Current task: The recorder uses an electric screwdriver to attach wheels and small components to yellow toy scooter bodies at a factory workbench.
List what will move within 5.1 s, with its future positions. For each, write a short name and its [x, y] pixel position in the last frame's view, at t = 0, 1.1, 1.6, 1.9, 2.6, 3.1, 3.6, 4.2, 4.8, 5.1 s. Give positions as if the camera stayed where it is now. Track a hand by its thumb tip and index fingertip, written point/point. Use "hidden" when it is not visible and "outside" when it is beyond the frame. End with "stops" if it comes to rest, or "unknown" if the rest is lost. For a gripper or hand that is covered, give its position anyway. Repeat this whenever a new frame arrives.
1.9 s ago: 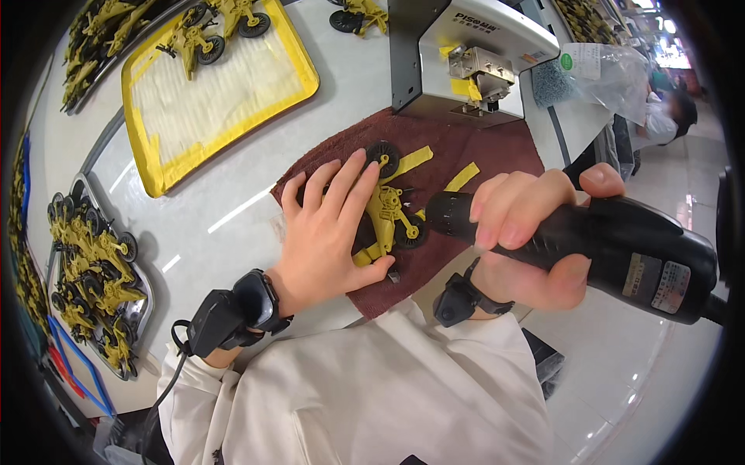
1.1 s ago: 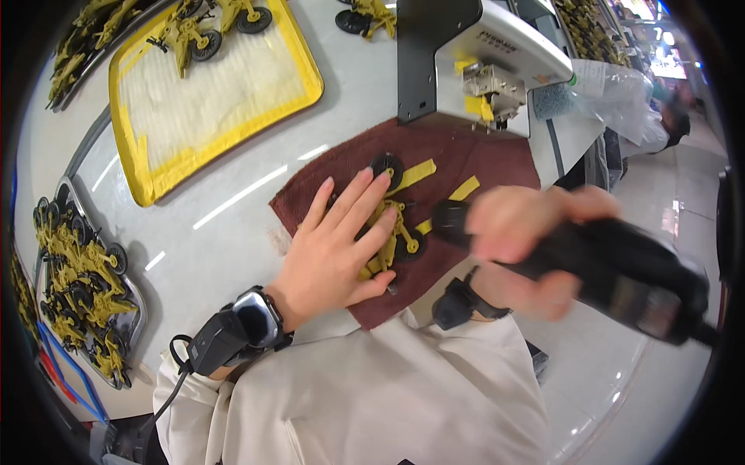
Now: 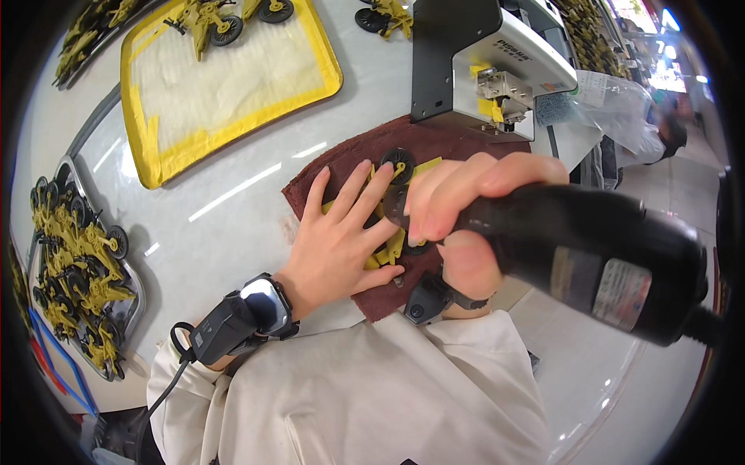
black electric screwdriver: [536, 238] [640, 186] [633, 184] [606, 211] [562, 157] [574, 218] [567, 241] [584, 310] [589, 330] [584, 328]
left hand: [390, 264]/[391, 218] [397, 266]/[402, 207] unknown
right hand: [459, 266]/[503, 170] [668, 176]/[670, 145] [661, 172]/[658, 140] [612, 207]/[621, 126] [526, 130]/[542, 87] [642, 249]/[642, 142] [646, 279]/[654, 184] [640, 363]/[666, 296] [634, 388]/[666, 331] [628, 388]/[663, 327]

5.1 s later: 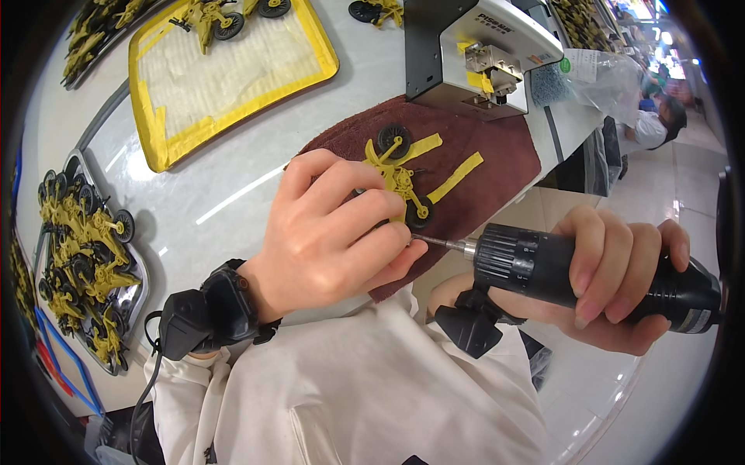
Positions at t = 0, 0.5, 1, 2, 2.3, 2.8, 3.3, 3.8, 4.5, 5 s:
black electric screwdriver: [594, 274] [593, 271] [597, 266] [582, 156] [550, 121] [529, 80] [622, 81] [562, 252] [639, 159] [580, 259]
left hand: [392, 238]/[395, 232] [395, 243]/[393, 233] [388, 239]/[412, 223] [401, 229]/[400, 163] [397, 240]/[393, 167] [398, 240]/[398, 170] [396, 236]/[393, 166] [397, 237]/[404, 165] [399, 244]/[413, 180] [399, 239]/[404, 166]
right hand: [652, 337]/[678, 263] [652, 339]/[677, 262] [661, 321]/[678, 243] [623, 155]/[615, 79] [544, 104]/[542, 41] [453, 77]/[469, 40] [608, 38]/[620, 30] [542, 274]/[596, 204] [677, 151]/[669, 112] [590, 296]/[637, 205]

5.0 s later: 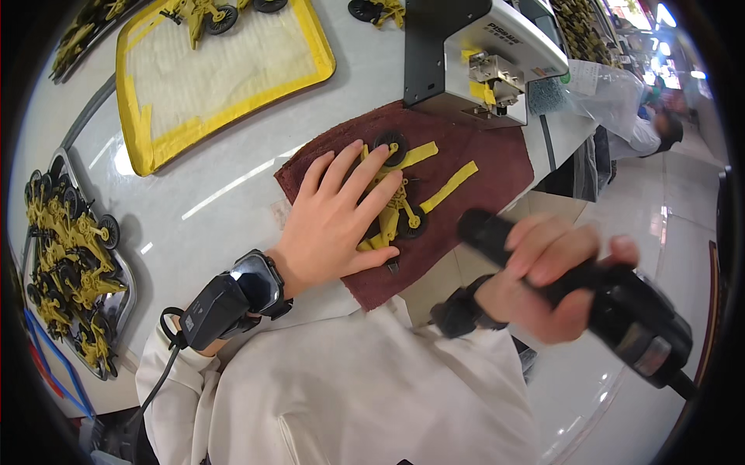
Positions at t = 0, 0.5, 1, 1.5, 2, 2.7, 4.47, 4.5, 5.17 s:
black electric screwdriver: [573, 285] [614, 176] [531, 296] [494, 311] [592, 243] [569, 237] [564, 215] [557, 208] [632, 183]
yellow toy scooter: [382, 200] [379, 200] [377, 206] [365, 200] [139, 259] hidden hidden hidden hidden
yellow toy scooter: [194, 12] [194, 12] [194, 12] [194, 12] [194, 12] [194, 12] [382, 205] stops
left hand: [389, 250]/[396, 177] [388, 247]/[392, 176] [383, 250]/[396, 176] [379, 244]/[384, 168] [201, 289]/[129, 246] [201, 49]/outside [399, 256]/[383, 161] [399, 257]/[385, 162] [393, 251]/[385, 167]
right hand: [581, 322]/[631, 234] [608, 153]/[611, 119] [494, 303]/[577, 231] [414, 307]/[477, 250] [643, 245]/[646, 201] [598, 231]/[616, 171] [535, 234]/[578, 149] [531, 236]/[574, 151] [685, 200]/[676, 141]

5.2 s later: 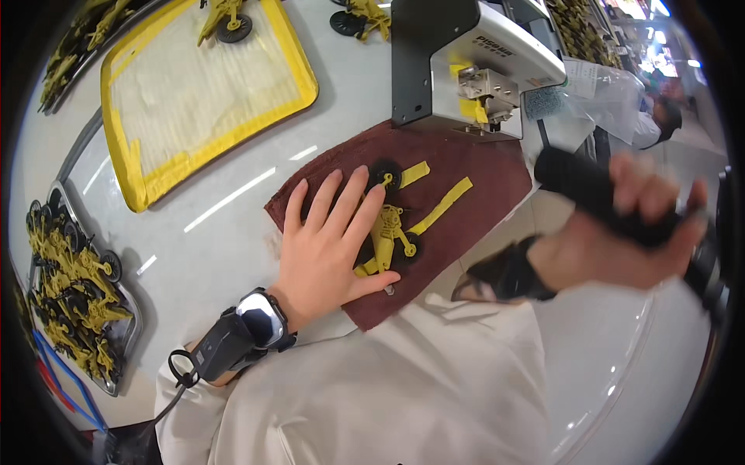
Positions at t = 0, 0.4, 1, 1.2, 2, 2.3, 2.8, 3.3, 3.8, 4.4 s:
black electric screwdriver: [634, 209] [591, 245] [521, 165] [600, 234] [520, 258] [540, 280] [603, 255] [545, 297] [545, 299] [547, 318]
right hand: [690, 231]/[684, 164] [635, 344]/[648, 167] [602, 288]/[514, 73] [648, 362]/[672, 174] [558, 373]/[531, 181] [562, 397]/[570, 232] [654, 339]/[643, 197] [547, 369]/[563, 237] [579, 381]/[587, 253] [588, 396]/[610, 287]

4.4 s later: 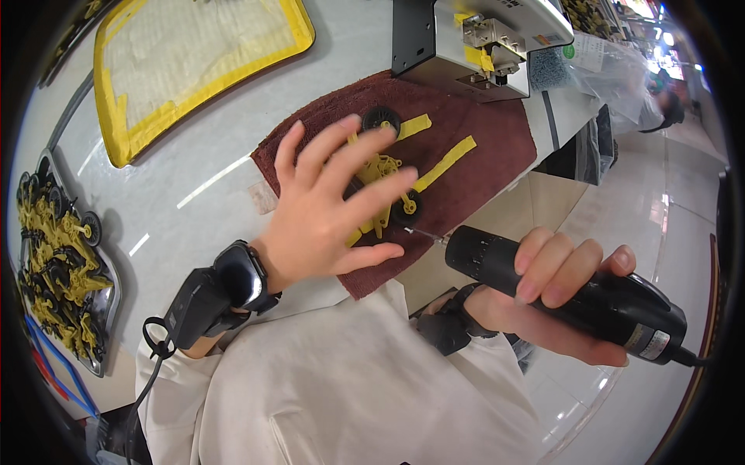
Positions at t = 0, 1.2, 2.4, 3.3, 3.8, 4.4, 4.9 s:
black electric screwdriver: [565, 286] [569, 273] [643, 191] [538, 315] [525, 288] [596, 229] [603, 254]
yellow toy scooter: [372, 180] hidden [365, 184] [367, 184] [370, 168] [73, 356] hidden
right hand: [607, 378]/[635, 249] [610, 365]/[621, 219] [706, 278]/[695, 161] [542, 401]/[587, 255] [524, 371]/[536, 226] [653, 272]/[647, 197] [644, 304]/[641, 201]

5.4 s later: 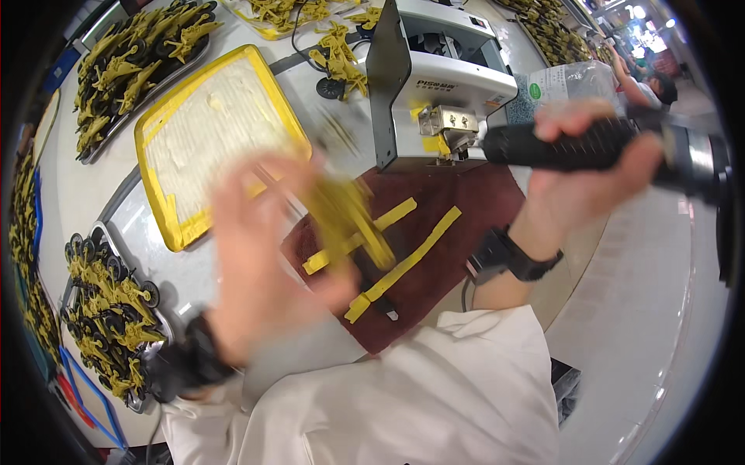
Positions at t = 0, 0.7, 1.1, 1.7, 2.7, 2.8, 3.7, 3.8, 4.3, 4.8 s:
black electric screwdriver: [605, 145] [512, 270] [477, 245] [572, 127] [570, 126] [561, 110] [388, 254] [412, 268] [559, 108] [477, 201]
yellow toy scooter: [338, 219] [368, 256] stops
left hand: [341, 261]/[314, 157] [388, 301]/[364, 225] [386, 302]/[364, 228] [387, 301]/[374, 242] [389, 301]/[378, 241] unknown
right hand: [657, 148]/[616, 76] [572, 337]/[532, 195] [522, 306]/[471, 180] [663, 146]/[604, 77] [629, 101]/[586, 64] [601, 71]/[558, 55] [403, 300]/[381, 170] [449, 341]/[417, 201] [592, 67]/[556, 43] [530, 215]/[475, 104]

